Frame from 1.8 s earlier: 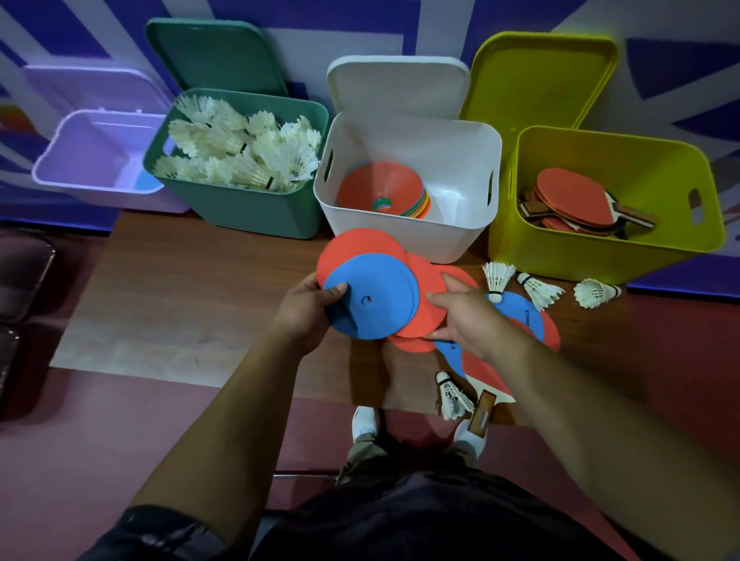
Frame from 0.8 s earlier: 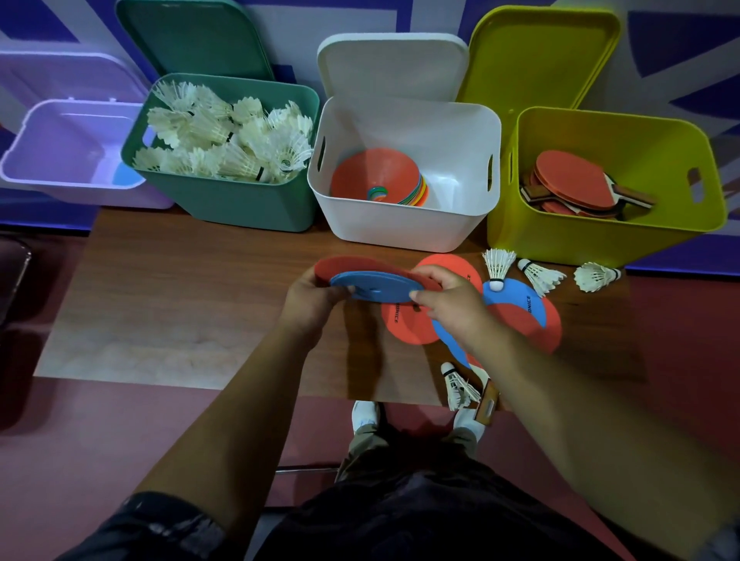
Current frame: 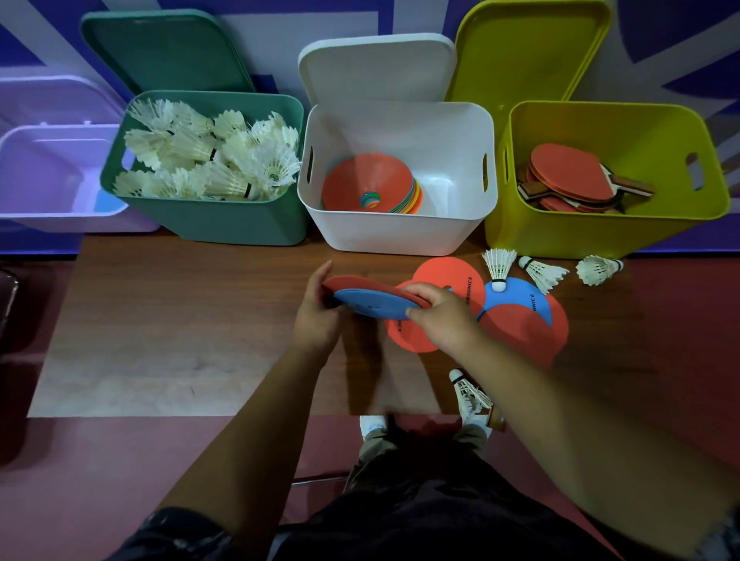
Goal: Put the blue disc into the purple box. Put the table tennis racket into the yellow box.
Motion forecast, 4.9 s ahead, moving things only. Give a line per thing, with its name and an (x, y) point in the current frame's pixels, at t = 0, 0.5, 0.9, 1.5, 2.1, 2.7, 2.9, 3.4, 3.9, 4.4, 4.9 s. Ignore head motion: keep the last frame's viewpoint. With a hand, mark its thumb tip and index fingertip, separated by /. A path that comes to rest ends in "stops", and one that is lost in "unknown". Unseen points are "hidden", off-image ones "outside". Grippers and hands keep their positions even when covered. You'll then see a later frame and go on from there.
blue-topped stack of discs: (376, 298) (380, 295) (386, 303) (315, 286) (164, 232) (75, 167) (105, 195) stops
red table tennis racket: (517, 333) (517, 333) (517, 333) (517, 333) (517, 333) (517, 333) (517, 333) (517, 333) (517, 333) (517, 333) (504, 347)
left hand: (348, 316)/(336, 270) (364, 303)/(354, 274) (363, 288)/(361, 278) (272, 276)/(272, 270) (84, 256)/(76, 237) outside/(1, 174) (38, 206)/(51, 209) (87, 215)/(104, 217) (257, 255)/(269, 262) (436, 346)/(445, 347) (462, 387)/(456, 387)
right hand: (414, 314)/(399, 292) (405, 303)/(396, 278) (407, 301)/(414, 282) (331, 273)/(344, 260) (148, 223)/(157, 210) (81, 191)/(78, 188) (92, 192)/(87, 190) (147, 199)/(136, 198) (326, 253)/(315, 250) (517, 359)/(507, 353) (490, 395)/(499, 401)

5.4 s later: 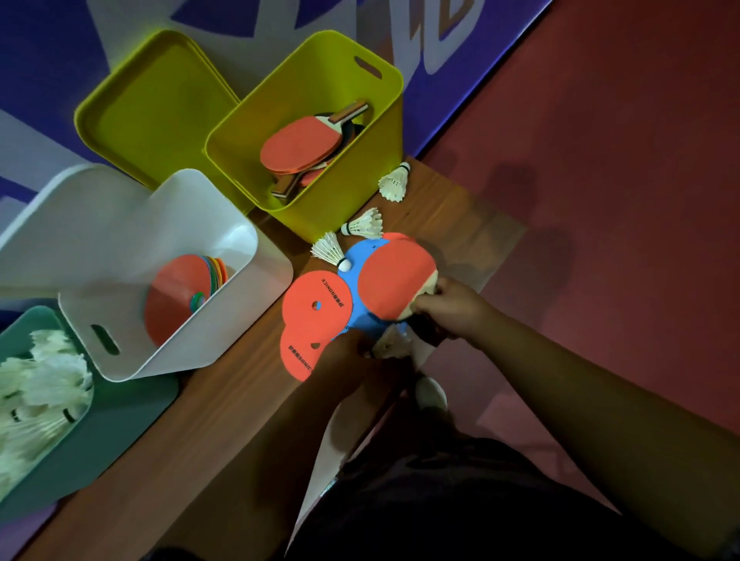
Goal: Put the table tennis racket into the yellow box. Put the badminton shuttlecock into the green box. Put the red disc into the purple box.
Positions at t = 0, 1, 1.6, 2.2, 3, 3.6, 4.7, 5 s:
red table tennis racket: (398, 280) (306, 130) (308, 136) stops
white shuttlecock: (391, 344) (257, 314) (105, 327) hidden hidden hidden hidden hidden
red-topped stack of discs: (333, 302) (333, 302) (333, 302) (333, 302) (333, 302) (351, 300) (342, 330) (342, 356)
left hand: (384, 359)/(370, 351) (267, 336)/(259, 340) (123, 356)/(127, 355) outside (239, 368)/(246, 374) (299, 319)/(278, 336) (332, 330)/(339, 337) (330, 382)/(334, 361)
right hand: (417, 304)/(417, 303) (284, 133)/(284, 138) (147, 296)/(140, 307) (67, 374)/(61, 388) (313, 322)/(307, 327) (400, 267)/(402, 256) (370, 298)/(379, 310) (366, 329)/(373, 335)

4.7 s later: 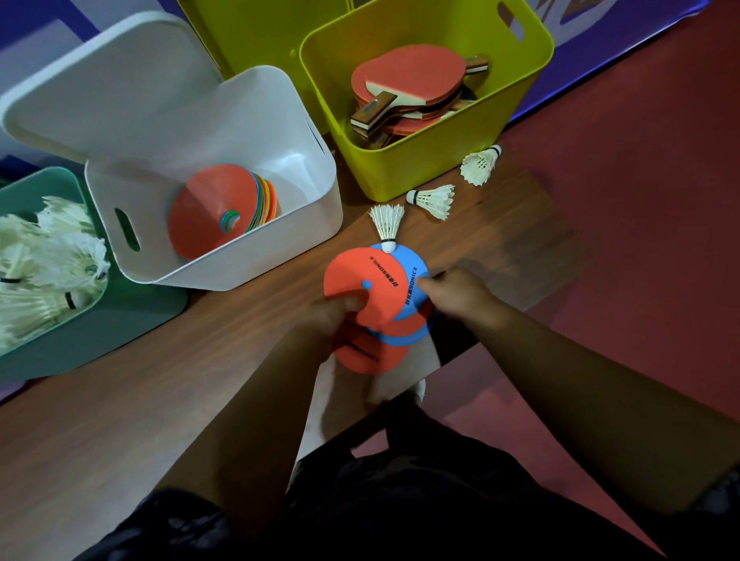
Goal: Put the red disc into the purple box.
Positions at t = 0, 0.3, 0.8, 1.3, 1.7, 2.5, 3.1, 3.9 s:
red-topped stack of discs: (376, 301) (371, 326) (341, 281) (331, 303) (320, 302) (96, 356) outside outside
left hand: (373, 299)/(372, 307) (355, 352)/(363, 331) (314, 319)/(314, 297) (305, 337)/(308, 319) (312, 327)/(284, 315) outside outside outside
right hand: (420, 278)/(423, 293) (408, 309)/(412, 318) (356, 298)/(355, 266) (341, 314)/(339, 298) (325, 319)/(329, 302) (33, 381)/(54, 349) outside outside

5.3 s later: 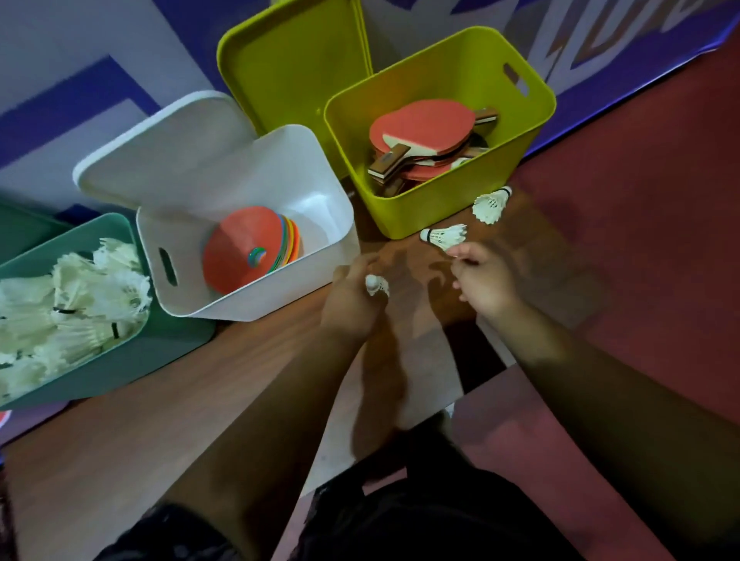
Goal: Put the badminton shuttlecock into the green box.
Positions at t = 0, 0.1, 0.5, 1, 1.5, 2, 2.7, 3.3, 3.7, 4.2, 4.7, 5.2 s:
white shuttlecock: (376, 285) (382, 283) (374, 311) (155, 333) outside hidden hidden hidden hidden hidden hidden hidden
white shuttlecock: (445, 237) (445, 238) (417, 265) (228, 351) (65, 247) hidden hidden hidden hidden hidden hidden hidden
white shuttlecock: (491, 205) (491, 205) (491, 205) (491, 205) (491, 205) (491, 205) (491, 205) (491, 205) (487, 205) (434, 238) (238, 243) (65, 274)
left hand: (380, 297)/(380, 265) (390, 296)/(393, 264) (354, 312)/(360, 305) (101, 358)/(120, 369) outside outside (194, 254)/(205, 247) (427, 253)/(438, 246) (433, 237)/(435, 236) (387, 235)/(397, 226) (168, 294)/(177, 274) outside
right hand: (458, 267)/(447, 255) (462, 257)/(451, 238) (429, 274)/(418, 267) (196, 339)/(201, 353) (25, 272)/(6, 247) (87, 278)/(63, 289) (303, 229)/(280, 232) (514, 223)/(503, 228) (491, 215)/(499, 192) (455, 228)/(445, 216) (240, 242)/(229, 246) (21, 295)/(19, 276)

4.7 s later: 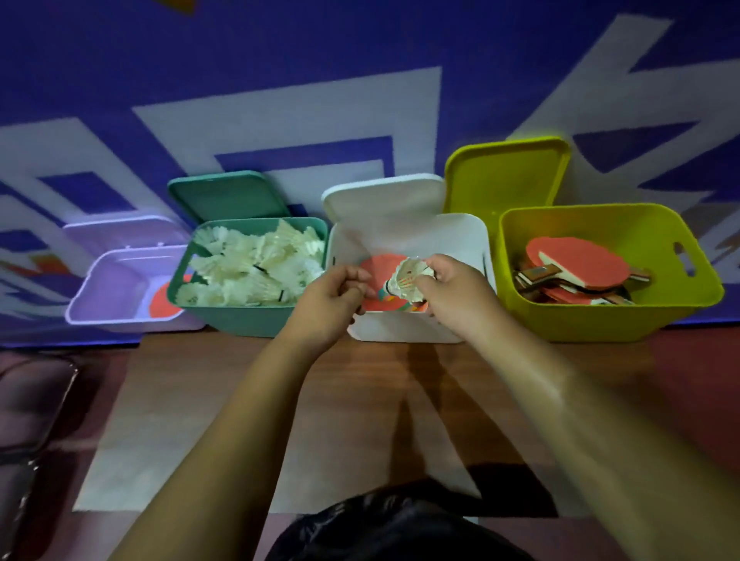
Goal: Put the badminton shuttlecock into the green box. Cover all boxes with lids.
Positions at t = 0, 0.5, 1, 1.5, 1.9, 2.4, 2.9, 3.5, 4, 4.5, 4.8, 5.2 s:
white shuttlecock: (408, 280) (281, 245) hidden hidden hidden hidden hidden hidden hidden hidden hidden hidden
purple box lid: (125, 232) (125, 232) (125, 232) (125, 232) (125, 232) (121, 233) (94, 239) (107, 271) (108, 278) (108, 280) (104, 276) (100, 271)
left hand: (356, 291)/(368, 282) (188, 294)/(198, 286) (138, 287)/(147, 281) (70, 287)/(81, 281) (39, 260)/(50, 254) (18, 262)/(29, 257) (18, 242)/(40, 258) (62, 297)/(63, 308) (71, 298)/(69, 304) (78, 305)/(76, 307) (80, 300)/(81, 313) (65, 303)/(57, 307)
right hand: (423, 282)/(412, 280) (270, 248)/(270, 236) (226, 258)/(228, 259) (133, 243)/(123, 250) (117, 226)/(110, 229) (124, 236)/(125, 217) (102, 224)/(114, 228) (131, 295)/(126, 296) (135, 309)/(135, 310) (156, 310)/(147, 326) (155, 303)/(148, 321) (146, 314)/(138, 324)

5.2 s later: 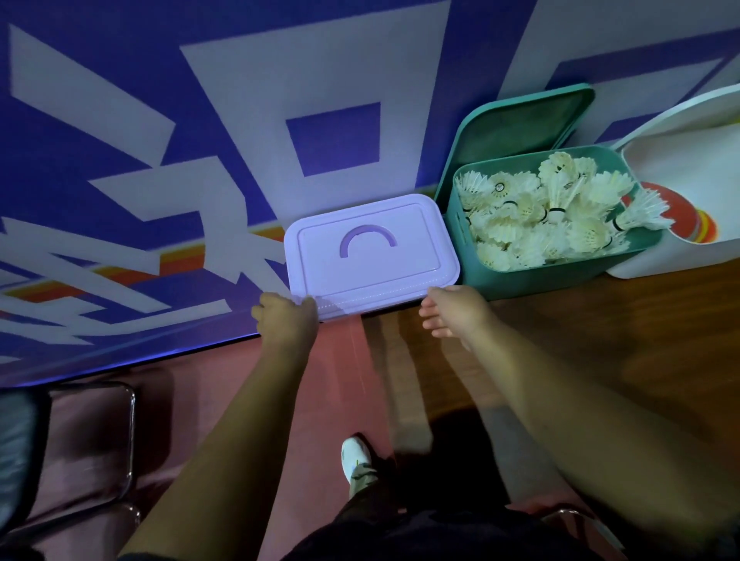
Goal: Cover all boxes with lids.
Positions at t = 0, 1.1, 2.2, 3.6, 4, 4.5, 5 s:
green box lid: (517, 127) (535, 123) (591, 119) (548, 211) (542, 211) (529, 215) (524, 217)
left hand: (308, 300)/(284, 309) (538, 125)/(538, 95) (550, 124)/(552, 116) (495, 237)/(477, 210) (478, 235)/(467, 206) (525, 245)/(454, 205) (513, 242)/(450, 197)
right hand: (432, 293)/(424, 307) (671, 206)/(656, 211) (657, 236)/(648, 238) (658, 239)/(656, 226) (662, 230)/(670, 230) (631, 217)/(634, 179) (603, 192)/(620, 176)

